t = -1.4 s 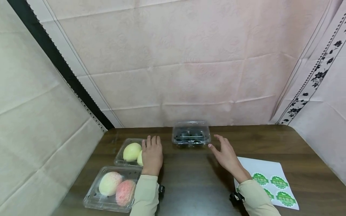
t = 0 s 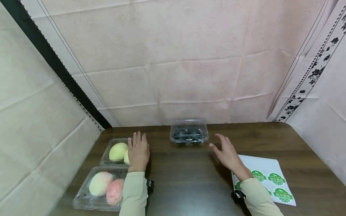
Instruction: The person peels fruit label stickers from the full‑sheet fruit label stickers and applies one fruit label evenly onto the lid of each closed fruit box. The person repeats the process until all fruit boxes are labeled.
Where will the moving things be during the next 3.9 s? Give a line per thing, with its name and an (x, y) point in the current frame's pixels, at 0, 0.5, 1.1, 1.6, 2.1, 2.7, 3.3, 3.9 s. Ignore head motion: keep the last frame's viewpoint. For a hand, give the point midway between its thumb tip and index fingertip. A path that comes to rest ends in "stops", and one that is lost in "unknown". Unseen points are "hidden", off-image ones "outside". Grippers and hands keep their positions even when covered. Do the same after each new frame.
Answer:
clear plastic box of dark fruit: (189, 131) (189, 131) (189, 132) (189, 131) (189, 133) (191, 138) (191, 144) (193, 149)
left hand: (146, 139) (164, 132) (172, 133) (170, 136) (170, 139) (172, 146) (172, 152) (172, 158)
right hand: (212, 139) (208, 132) (204, 130) (203, 131) (204, 133) (207, 139) (209, 146) (211, 152)

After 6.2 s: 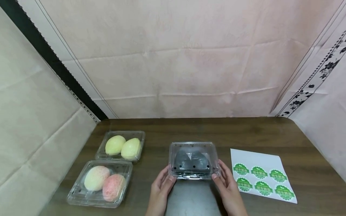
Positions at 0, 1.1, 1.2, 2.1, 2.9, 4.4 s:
white sheet of green label stickers: (262, 175) (262, 175) (262, 175) (262, 175) (256, 169) (221, 169)
round green fruit label sticker: (241, 170) (241, 170) (241, 170) (241, 170) (235, 162) (204, 163)
left hand: (171, 171) (169, 170) (169, 170) (168, 170) (165, 168) (209, 163)
right hand: (215, 165) (234, 162) (241, 160) (248, 165) (241, 158) (215, 158)

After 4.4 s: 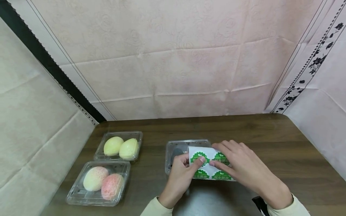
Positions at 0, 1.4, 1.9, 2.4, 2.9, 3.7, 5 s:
round green fruit label sticker: (200, 159) (199, 156) (200, 156) (202, 148) (205, 149) hidden hidden
left hand: (204, 158) (204, 154) (204, 152) (199, 150) (205, 150) (207, 152) (208, 154)

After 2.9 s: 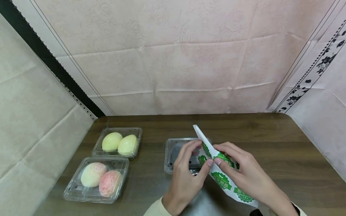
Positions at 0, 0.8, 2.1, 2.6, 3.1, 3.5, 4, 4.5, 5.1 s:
white sheet of green label stickers: (222, 168) (218, 162) (216, 160) (216, 160) (217, 162) (219, 162) (225, 162) (229, 158) (240, 155)
left hand: (207, 151) (208, 152) (209, 155) (207, 158) (205, 157) (203, 156) (203, 158) (201, 157) (195, 151)
right hand: (211, 154) (210, 155) (209, 154) (209, 157) (208, 155) (213, 153) (220, 152) (225, 149) (238, 144)

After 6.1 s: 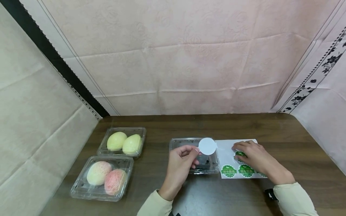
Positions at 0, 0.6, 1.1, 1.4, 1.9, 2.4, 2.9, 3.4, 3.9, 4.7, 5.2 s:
round green fruit label sticker: (207, 146) (201, 144) (202, 144) (199, 141) (201, 139) (198, 145) (201, 147) (195, 143) (195, 144) (194, 149) (194, 149)
left hand: (198, 150) (193, 149) (194, 150) (196, 149) (198, 150) (189, 143) (191, 147) (186, 145) (185, 147) (185, 151) (185, 151)
right hand: (232, 154) (219, 147) (199, 153) (199, 152) (201, 151) (202, 153) (210, 148) (207, 143) (202, 144) (200, 147) (200, 149)

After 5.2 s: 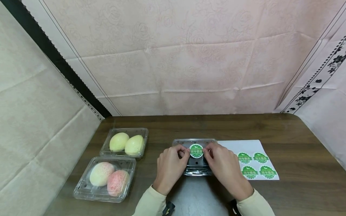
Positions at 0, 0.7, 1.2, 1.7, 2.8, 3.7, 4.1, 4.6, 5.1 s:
left hand: (188, 152) (186, 151) (192, 151) (194, 151) (179, 141) (180, 144) (174, 143) (182, 151) (195, 175)
right hand: (203, 151) (203, 151) (199, 152) (197, 152) (208, 140) (208, 143) (213, 142) (208, 151) (199, 171)

